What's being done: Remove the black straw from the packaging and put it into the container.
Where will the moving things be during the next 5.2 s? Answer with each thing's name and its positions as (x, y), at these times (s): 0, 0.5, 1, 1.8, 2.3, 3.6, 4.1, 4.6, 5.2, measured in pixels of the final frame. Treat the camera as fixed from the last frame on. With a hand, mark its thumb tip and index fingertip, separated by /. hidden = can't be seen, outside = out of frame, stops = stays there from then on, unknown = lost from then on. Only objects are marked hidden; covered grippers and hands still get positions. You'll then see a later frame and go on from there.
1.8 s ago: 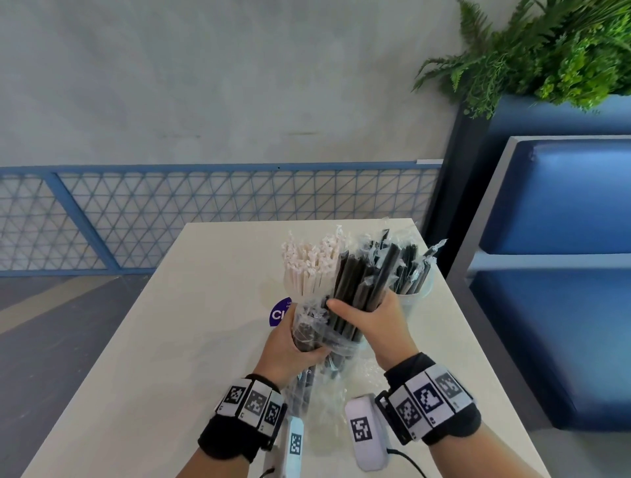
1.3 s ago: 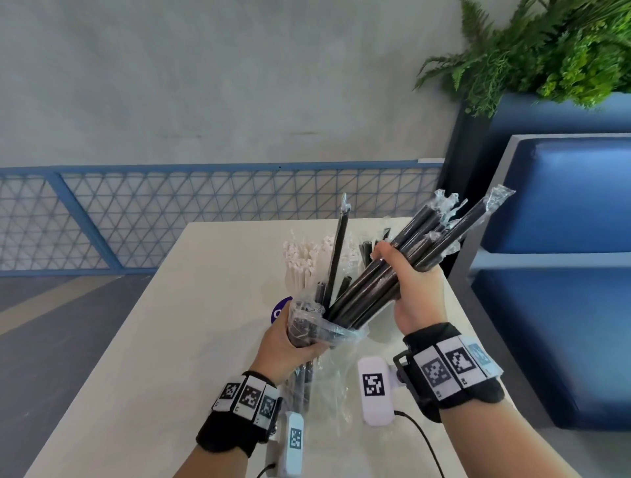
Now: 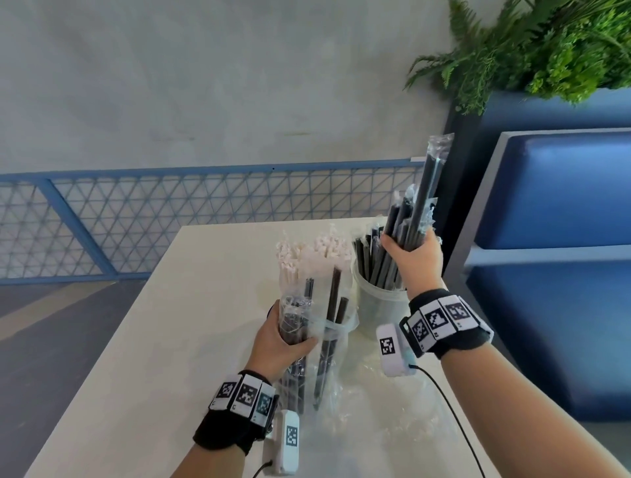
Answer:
clear plastic bag: (315, 365) (314, 365) (317, 365) (317, 365) (315, 367) (311, 373) (315, 381) (314, 376) (314, 372)
bunch of wrapped black straws: (408, 229) (405, 250) (403, 254) hidden hidden hidden hidden hidden hidden
bunch of wrapped black straws: hidden hidden hidden hidden hidden (328, 327) (345, 303) (363, 280) (451, 205)
left hand: (316, 342)/(299, 306) (322, 343)/(301, 304) (321, 344)/(302, 305) (315, 344)/(298, 306) (314, 344)/(298, 307) (313, 349)/(309, 333) (311, 342)/(307, 334) (310, 337)/(306, 333) (304, 332)/(299, 326)
right hand: (381, 232)/(401, 225) (387, 244)/(398, 244) (386, 244)/(403, 236) (388, 242)/(373, 226) (388, 243)/(384, 229) (321, 300)/(321, 306) (353, 257)/(350, 264) (335, 281)/(338, 276) (424, 190)/(429, 188)

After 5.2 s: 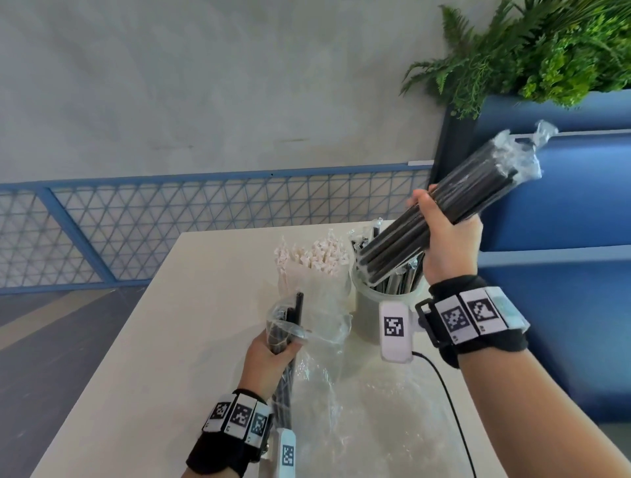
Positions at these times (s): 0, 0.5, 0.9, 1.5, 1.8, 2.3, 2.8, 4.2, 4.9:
clear plastic bag: (314, 376) (311, 376) (313, 376) (310, 381) (313, 391) (309, 399) (312, 391) (305, 382) (305, 377)
bunch of wrapped black straws: (446, 209) (398, 251) hidden hidden hidden hidden hidden hidden hidden
bunch of wrapped black straws: (286, 360) (284, 357) (286, 357) (288, 363) (298, 362) (308, 347) (325, 308) (427, 219) (395, 245)
left hand: (303, 337)/(299, 331) (304, 339)/(298, 334) (304, 339)/(299, 332) (310, 341)/(306, 334) (331, 378)/(313, 315) (328, 375)/(318, 332) (316, 360)/(312, 341) (281, 352)/(295, 329) (287, 350)/(299, 341)
right hand: (419, 194)/(424, 193) (374, 253)/(398, 240) (377, 235)/(370, 228) (326, 312)/(320, 308) (294, 356)/(299, 322) (307, 311)/(307, 314) (306, 300)/(307, 301) (425, 195)/(437, 190) (375, 232)/(391, 227)

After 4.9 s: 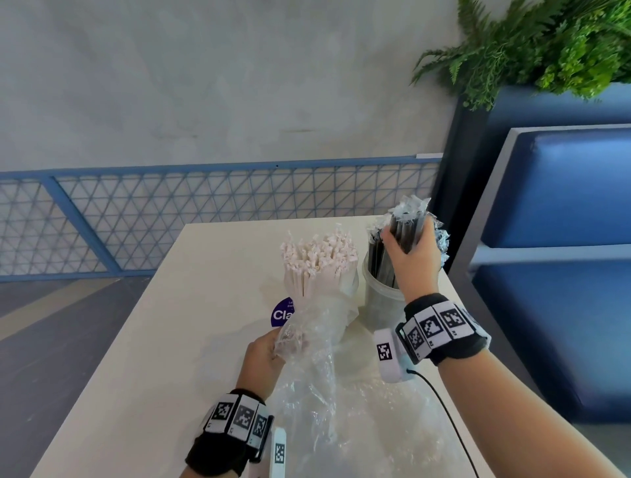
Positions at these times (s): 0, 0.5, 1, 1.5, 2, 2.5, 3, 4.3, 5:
clear plastic bag: (311, 375) (310, 375) (303, 369) (295, 372) (312, 390) (345, 410) (365, 420) (348, 417) (354, 417)
bunch of wrapped black straws: (406, 241) (393, 257) hidden hidden hidden hidden hidden hidden hidden
left hand: (293, 347)/(306, 338) (290, 346)/(304, 334) (282, 344)/(296, 324) (279, 335)/(278, 313) (293, 333)/(281, 338) (261, 329)/(260, 343) (280, 371)/(281, 386) (381, 438)/(362, 385) (328, 445)/(312, 392)
right hand: (386, 228)/(402, 223) (373, 257)/(385, 245) (368, 277)/(397, 251) (312, 364)/(317, 357) (342, 355)/(345, 351) (410, 371)/(394, 338) (421, 363)/(427, 345) (357, 451)/(363, 393) (390, 436)/(419, 382)

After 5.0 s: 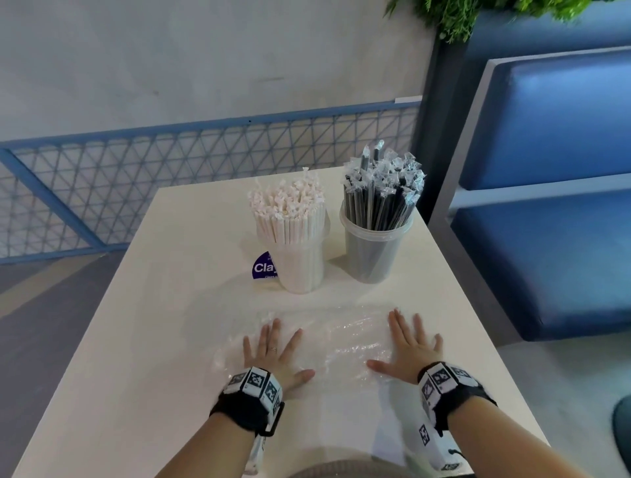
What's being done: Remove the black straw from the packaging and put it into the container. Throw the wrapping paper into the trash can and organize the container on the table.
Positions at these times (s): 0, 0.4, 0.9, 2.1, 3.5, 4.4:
clear plastic bag: (330, 345) (358, 317) (358, 317) (358, 317) (358, 317) (296, 299)
left hand: (311, 372)/(295, 332) (384, 258)/(349, 208) (385, 206)/(357, 179) (395, 236)/(375, 166) (337, 268)/(336, 252) (271, 290)/(185, 257)
right hand: (366, 360)/(392, 314) (387, 247)/(415, 218) (378, 194)/(394, 160) (381, 184)/(388, 161) (351, 252)/(346, 245) (333, 292)/(331, 291)

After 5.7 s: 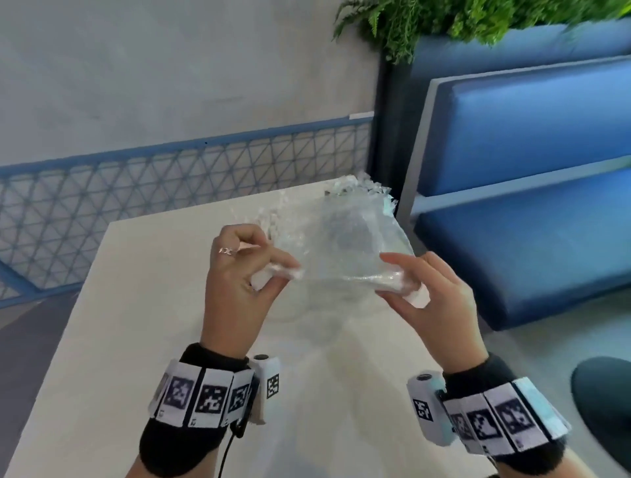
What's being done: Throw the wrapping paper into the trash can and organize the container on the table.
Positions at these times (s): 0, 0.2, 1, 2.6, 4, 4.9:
clear plastic bag: (335, 254) (397, 235) hidden (537, 465) hidden hidden
plastic container for black straws: (350, 264) (350, 264) (350, 264) (350, 264) (350, 264) (299, 240)
plastic container of white straws: (276, 258) (276, 258) (276, 258) (276, 258) (276, 258) (218, 226)
left hand: (292, 270)/(296, 264) (319, 242)/(320, 242) unknown
right hand: (378, 290)/(383, 256) (414, 292)/(428, 281) unknown

